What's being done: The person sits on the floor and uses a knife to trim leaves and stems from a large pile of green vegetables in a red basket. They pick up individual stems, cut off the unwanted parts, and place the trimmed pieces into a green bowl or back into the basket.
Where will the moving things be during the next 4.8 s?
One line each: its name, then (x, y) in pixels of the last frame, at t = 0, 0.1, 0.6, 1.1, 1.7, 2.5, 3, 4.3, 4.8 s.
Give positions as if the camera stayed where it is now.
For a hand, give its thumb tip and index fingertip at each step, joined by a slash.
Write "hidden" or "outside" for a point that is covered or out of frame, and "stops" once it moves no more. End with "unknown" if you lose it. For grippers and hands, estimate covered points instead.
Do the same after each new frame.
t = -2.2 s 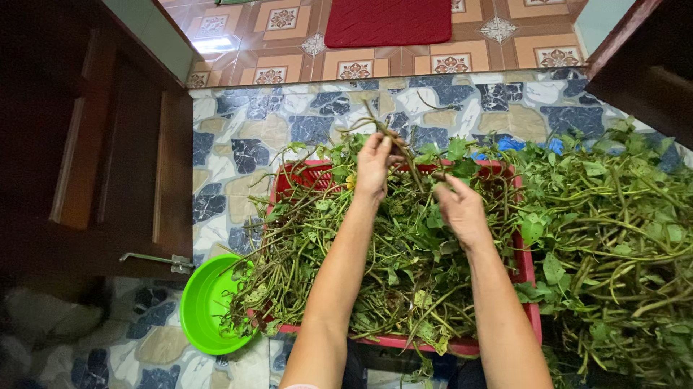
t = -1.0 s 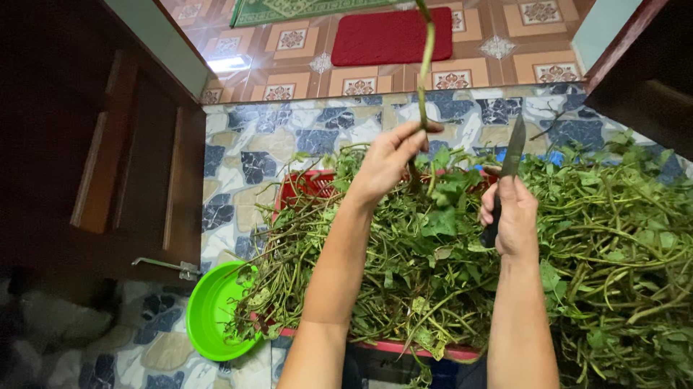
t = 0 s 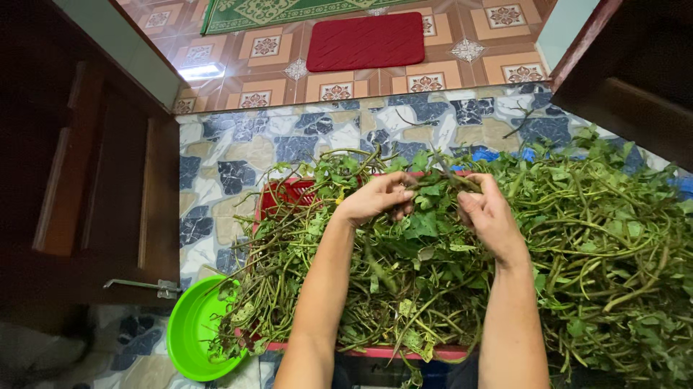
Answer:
black-handled knife: (453, 182) (453, 181) (441, 184) (612, 171) (444, 181) (448, 190) (431, 196) (441, 178) (434, 189)
long thick green vine stem: (431, 182) (430, 182) (430, 182) (438, 187) (424, 183) (412, 176) (394, 172) (408, 196) (415, 181)
left hand: (410, 194)/(420, 183) (410, 194)/(420, 185) (414, 189)/(423, 182) (433, 200)/(435, 198) (426, 190)/(429, 178) (407, 178)/(420, 183) (393, 167)/(406, 169) (417, 196)/(423, 204) (412, 188)/(415, 186)
right hand: (459, 196)/(459, 180) (459, 197)/(460, 177) (451, 202)/(459, 174) (600, 188)/(692, 188) (450, 200)/(457, 165) (452, 202)/(444, 176) (443, 207)/(457, 177) (450, 193)/(455, 170) (439, 198)/(447, 182)

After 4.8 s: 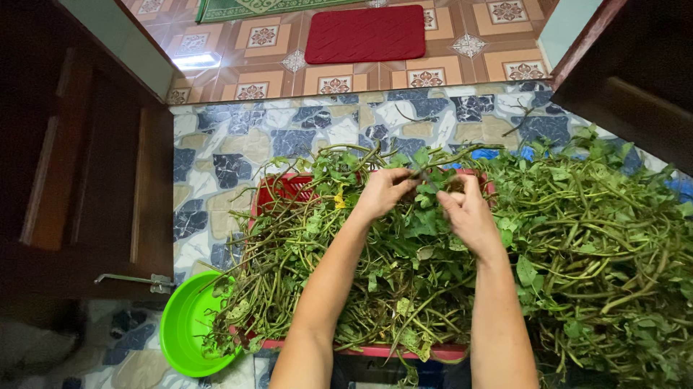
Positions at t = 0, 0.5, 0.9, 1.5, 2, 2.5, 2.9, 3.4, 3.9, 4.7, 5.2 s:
black-handled knife: (435, 185) (439, 184) (452, 188) (591, 159) (431, 188) (496, 186) (483, 157) (496, 169) (473, 178) (499, 180) (451, 196)
long thick green vine stem: (416, 176) (414, 184) (420, 189) (382, 162) (406, 170) hidden hidden hidden hidden hidden hidden
curved leafy vine stem: hidden hidden hidden hidden hidden (361, 169) (397, 149) (402, 136) (439, 205) (401, 171) (412, 180)
left hand: (413, 184)/(415, 181) (410, 183)/(420, 190) (418, 190)/(423, 194) (385, 173)/(387, 170) (395, 172)/(402, 173) (373, 168)/(370, 148) (385, 156)/(390, 144) (388, 160)/(399, 153) (415, 232)/(435, 219) (391, 180)/(408, 179) (396, 187)/(413, 189)
right hand: (440, 194)/(448, 178) (448, 195)/(450, 182) (454, 193)/(449, 186) (574, 184)/(652, 196) (431, 196)/(434, 188) (482, 186)/(481, 182) (484, 168)/(469, 179) (508, 169)/(486, 162) (456, 187)/(450, 178) (522, 171)/(477, 188) (462, 187)/(440, 191)

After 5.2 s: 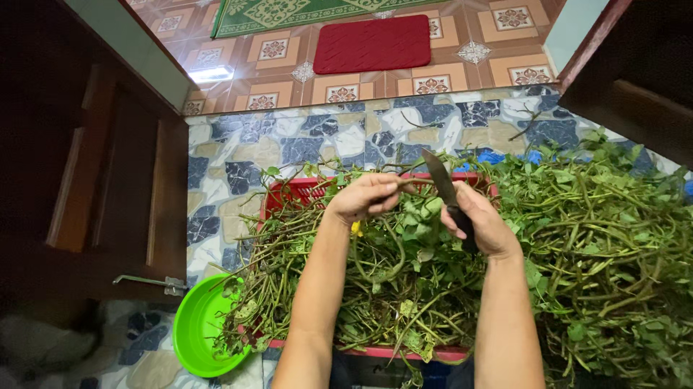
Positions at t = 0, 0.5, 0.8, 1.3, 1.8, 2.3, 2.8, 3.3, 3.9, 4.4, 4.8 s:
black-handled knife: (449, 198) (505, 169) (598, 172) (481, 168) (452, 179) (498, 164) (487, 169) (476, 173) (453, 184) (443, 189) (435, 192)
curved leafy vine stem: (412, 183) (467, 193) (445, 195) (434, 184) (427, 180) (459, 184) (427, 168) (438, 184) (445, 184) (405, 170) (412, 174)
left hand: (395, 189)/(413, 192) (450, 213)/(451, 216) (434, 204)/(438, 207) (417, 200)/(429, 181) (409, 189)/(419, 181) (430, 204)/(436, 209) (409, 180)/(417, 185) (411, 196)/(420, 194) (430, 196)/(442, 199) (409, 177)/(414, 171) (411, 178)/(416, 174)
right hand: (459, 189)/(439, 194) (502, 170)/(523, 164) (592, 177)/(661, 175) (481, 178)/(500, 182) (443, 186)/(464, 160) (495, 173)/(517, 180) (550, 167)/(582, 149) (475, 173)/(490, 170) (452, 183)/(468, 180) (570, 181)/(609, 183) (429, 200)/(429, 195)

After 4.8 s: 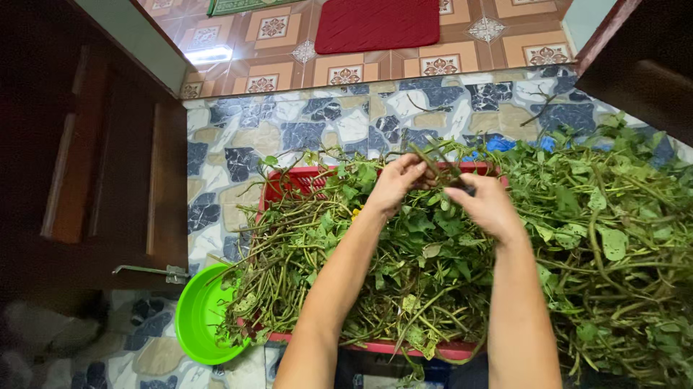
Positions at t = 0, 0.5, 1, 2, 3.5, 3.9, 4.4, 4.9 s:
black-handled knife: (449, 182) (537, 165) (503, 161) (296, 199) (493, 180) (545, 154) (538, 159) (467, 154)
thin brownish vine stem: hidden hidden (439, 162) (239, 220) hidden hidden hidden hidden
long arched vine stem: hidden hidden hidden hidden (413, 153) (436, 88) (442, 118) (447, 153)
left hand: (424, 166)/(428, 161) (401, 181)/(408, 165) (443, 171)/(444, 169) (213, 226)/(211, 222) (415, 167)/(421, 160) (408, 104)/(411, 93) (403, 139)/(413, 139) (433, 165)/(442, 157)
right hand: (442, 190)/(443, 185) (523, 160)/(538, 147) (494, 165)/(508, 152) (290, 208)/(293, 211) (504, 165)/(494, 177) (553, 161)/(533, 171) (539, 166)/(545, 135) (471, 169)/(489, 148)

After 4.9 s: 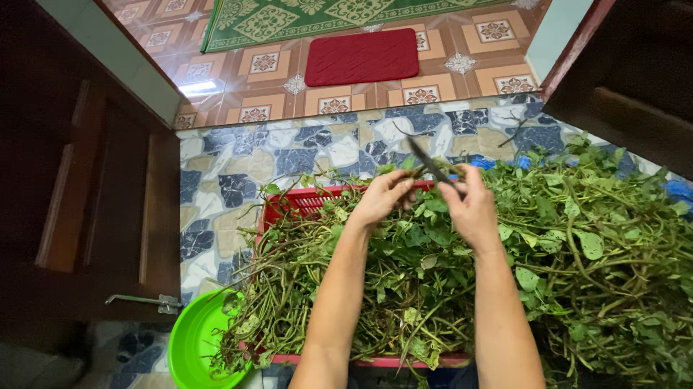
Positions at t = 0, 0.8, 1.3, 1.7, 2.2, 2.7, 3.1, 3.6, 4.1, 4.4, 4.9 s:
black-handled knife: (437, 173) (428, 188) (443, 172) (425, 186) (421, 188) (418, 190) (435, 186) (444, 187) (447, 180) (422, 193) (436, 192)
long arched vine stem: (420, 173) (422, 207) (421, 184) (428, 184) (451, 210) (413, 204) (422, 187) (421, 183) (415, 184) (405, 198) (403, 190)
left hand: (409, 184)/(416, 177) (436, 210)/(443, 206) (392, 191)/(393, 189) (400, 187)/(403, 181) (425, 225)/(425, 225) (413, 199)/(425, 189) (416, 197)/(422, 189) (413, 195)/(417, 185) (409, 191)/(415, 190) (406, 191)/(419, 199) (393, 193)/(398, 193)
right hand: (442, 185)/(456, 167) (445, 198)/(453, 169) (453, 188)/(460, 175) (436, 197)/(449, 180) (526, 175)/(548, 182) (431, 204)/(448, 166) (439, 200)/(445, 171) (444, 190)/(451, 164) (447, 189)/(450, 167) (432, 203)/(436, 191) (440, 201)/(443, 202)

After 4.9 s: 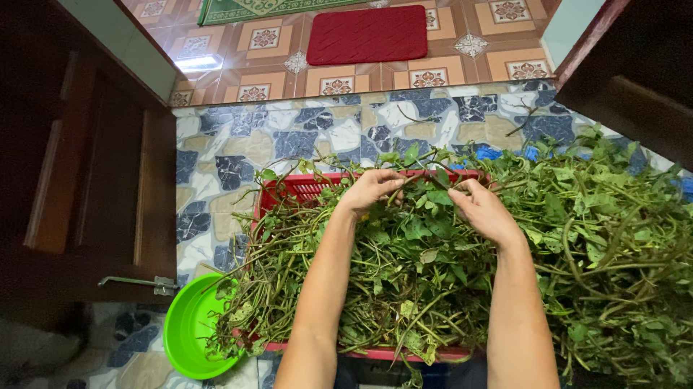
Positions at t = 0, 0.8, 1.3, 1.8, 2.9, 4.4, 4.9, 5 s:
black-handled knife: (446, 184) (458, 181) (473, 180) (490, 180) (391, 195) (462, 151) (493, 142) (449, 178)
leaf-tipped vine stem: hidden hidden (415, 162) (387, 133) (395, 137) (430, 176) stops
left hand: (401, 182)/(406, 183) (411, 183)/(414, 176) (417, 176)/(423, 163) (393, 146)/(390, 138) (388, 154)/(398, 147) (415, 187)/(425, 195) stops
right hand: (449, 193)/(452, 194) (466, 192)/(485, 157) (559, 173)/(592, 172) (489, 158)/(486, 146) (397, 203)/(400, 181) (477, 174)/(500, 136) (488, 163)/(495, 140) (450, 184)/(460, 146)

